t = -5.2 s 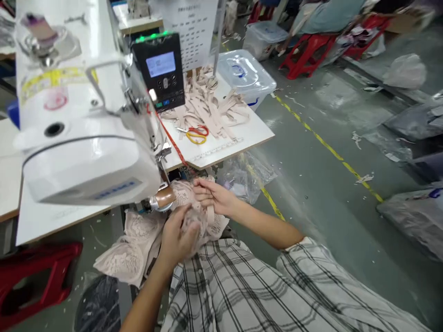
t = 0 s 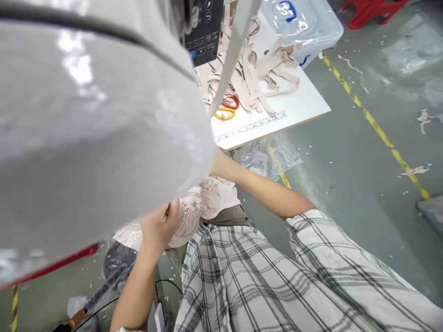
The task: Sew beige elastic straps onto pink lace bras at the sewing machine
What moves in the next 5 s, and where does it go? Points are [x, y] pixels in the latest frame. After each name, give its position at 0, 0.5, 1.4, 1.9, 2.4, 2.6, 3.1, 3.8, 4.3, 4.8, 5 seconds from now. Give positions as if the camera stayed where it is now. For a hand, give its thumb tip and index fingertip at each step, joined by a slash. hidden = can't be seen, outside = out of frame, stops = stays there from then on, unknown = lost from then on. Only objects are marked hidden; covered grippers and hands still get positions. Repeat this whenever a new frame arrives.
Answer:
pink lace bra: [197, 205] [195, 203] [198, 202] [273, 236] [204, 205] [208, 206] [209, 227] [208, 234] [217, 241] [211, 251] [210, 248]
beige elastic strap: hidden hidden hidden [260, 161] [276, 156] [232, 171] [198, 218] [192, 221] [190, 224] [188, 228] [188, 228]
left hand: [173, 197]/[178, 186] [166, 196]/[171, 188] [172, 195]/[168, 190] [251, 233]/[252, 241] [161, 209]/[158, 205] [169, 205]/[171, 199] [197, 221]/[195, 225] [188, 227]/[193, 226] [184, 228]/[187, 232] [185, 225]/[191, 225] [185, 224]/[191, 227]
right hand: [179, 156]/[179, 155] [177, 156]/[179, 154] [184, 156]/[182, 153] [249, 157]/[257, 152] [311, 114]/[321, 126] [239, 171]/[246, 164] [202, 222]/[199, 220] [198, 238]/[197, 237] [193, 237]/[199, 235] [190, 243]/[186, 240] [193, 240]/[187, 235]

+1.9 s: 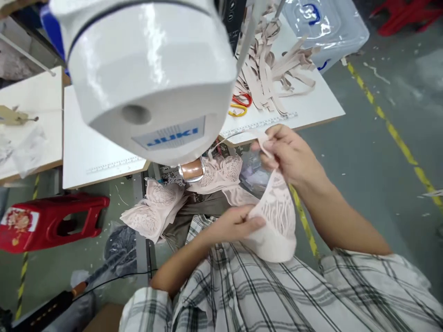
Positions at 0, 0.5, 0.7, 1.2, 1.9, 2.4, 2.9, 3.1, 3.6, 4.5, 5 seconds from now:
pink lace bra: [271, 217] [209, 191] [212, 191] [212, 208] [210, 212] [218, 221] [213, 222] [212, 220] [213, 209] [214, 204] [207, 191]
beige elastic strap: [266, 148] [282, 151] [239, 160] [202, 199] [197, 199] [195, 200] [194, 201] [194, 202] [203, 191] [206, 187] [198, 170]
left hand: [250, 217]/[251, 225] [168, 193]/[165, 189] [176, 188]/[177, 184] [201, 200]/[199, 206] [193, 203]/[197, 204] [188, 207]/[191, 210] [192, 198]/[196, 200] [192, 198]/[196, 202] [199, 201]/[201, 198] [200, 189]/[199, 195] [178, 183]/[192, 176]
right hand: [256, 142]/[264, 139] [321, 111]/[330, 122] [245, 160]/[253, 154] [206, 202]/[203, 202] [201, 213]/[200, 215] [197, 214]/[202, 215] [195, 212]/[191, 211] [198, 210]/[192, 208] [203, 190]/[204, 195] [205, 190]/[203, 191] [199, 170]/[208, 175]

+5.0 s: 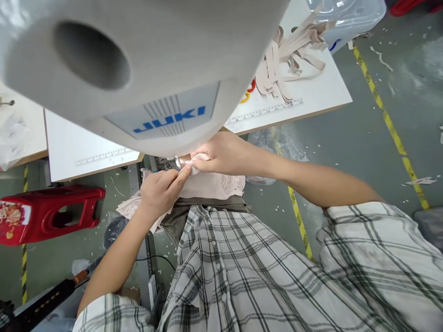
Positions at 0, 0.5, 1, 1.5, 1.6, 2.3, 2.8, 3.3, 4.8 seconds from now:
pink lace bra: [208, 184] [202, 185] [204, 181] [212, 173] [214, 173] [212, 172] [206, 172] [177, 217] [222, 197]
beige elastic strap: [197, 161] [199, 156] hidden hidden hidden hidden hidden [163, 190] hidden
left hand: [175, 176]/[190, 169] [177, 174]/[188, 165] [181, 173]/[190, 161] [182, 170]/[188, 162] [183, 171]/[188, 163] [183, 173]/[186, 164] [174, 171]/[173, 168] [156, 197]/[161, 203] [190, 176]/[186, 188]
right hand: [199, 161]/[209, 168] [201, 164]/[193, 159] [206, 163]/[195, 150] [199, 147]/[187, 144] [199, 146]/[186, 143] [203, 146]/[192, 139] [207, 153]/[205, 150] [164, 205]/[161, 199] [219, 120]/[214, 121]

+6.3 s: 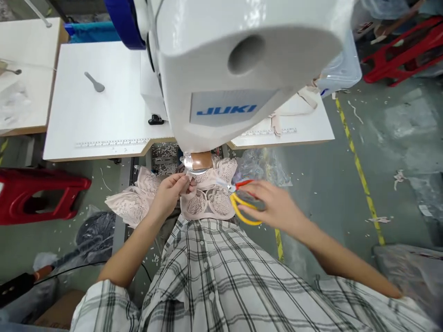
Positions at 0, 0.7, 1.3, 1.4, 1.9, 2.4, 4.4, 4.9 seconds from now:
pink lace bra: [206, 203] [201, 202] [199, 201] [199, 200] [210, 200] [221, 200] [214, 172] [215, 175]
red and yellow scissors: [239, 196] [220, 197] [212, 196] [214, 195] [248, 117] [262, 99] stops
left hand: [190, 176]/[193, 182] [190, 177]/[188, 188] [187, 177]/[187, 186] [186, 176]/[187, 183] [178, 176]/[183, 173] [220, 185]/[210, 196] [192, 165]/[192, 161] [197, 168]/[201, 166]
right hand: [242, 200]/[240, 188] [222, 209]/[219, 193] [212, 202]/[207, 190] [217, 201]/[213, 191] [250, 122]/[251, 113] [226, 177]/[208, 178] [202, 131]/[202, 132] [202, 138]/[200, 138]

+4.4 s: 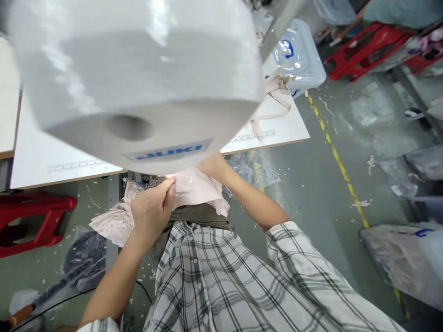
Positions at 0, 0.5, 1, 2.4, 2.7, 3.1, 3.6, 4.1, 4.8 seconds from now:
pink lace bra: [196, 189] [196, 193] [199, 189] [184, 222] [195, 216] [226, 218] [221, 218] [209, 225] [200, 222]
beige elastic strap: hidden hidden hidden hidden hidden hidden hidden [242, 95] [203, 187]
left hand: [172, 186]/[173, 180] [176, 189]/[181, 184] [176, 189]/[180, 183] unknown
right hand: [179, 149]/[180, 149] [181, 155]/[179, 155] [184, 148]/[182, 148] [213, 203]/[216, 188] [232, 207]/[231, 207] [245, 155]/[240, 154] [245, 102]/[250, 97] [237, 96]/[240, 100] [196, 207]/[191, 207]

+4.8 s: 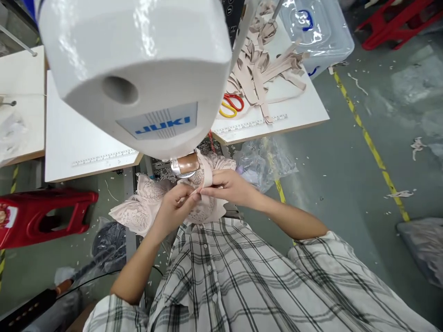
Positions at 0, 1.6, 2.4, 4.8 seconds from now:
pink lace bra: [204, 205] [197, 185] [201, 182] [207, 173]
left hand: [200, 194]/[198, 202] [185, 168]/[191, 164] [184, 172]/[188, 165] [202, 177]/[196, 155]

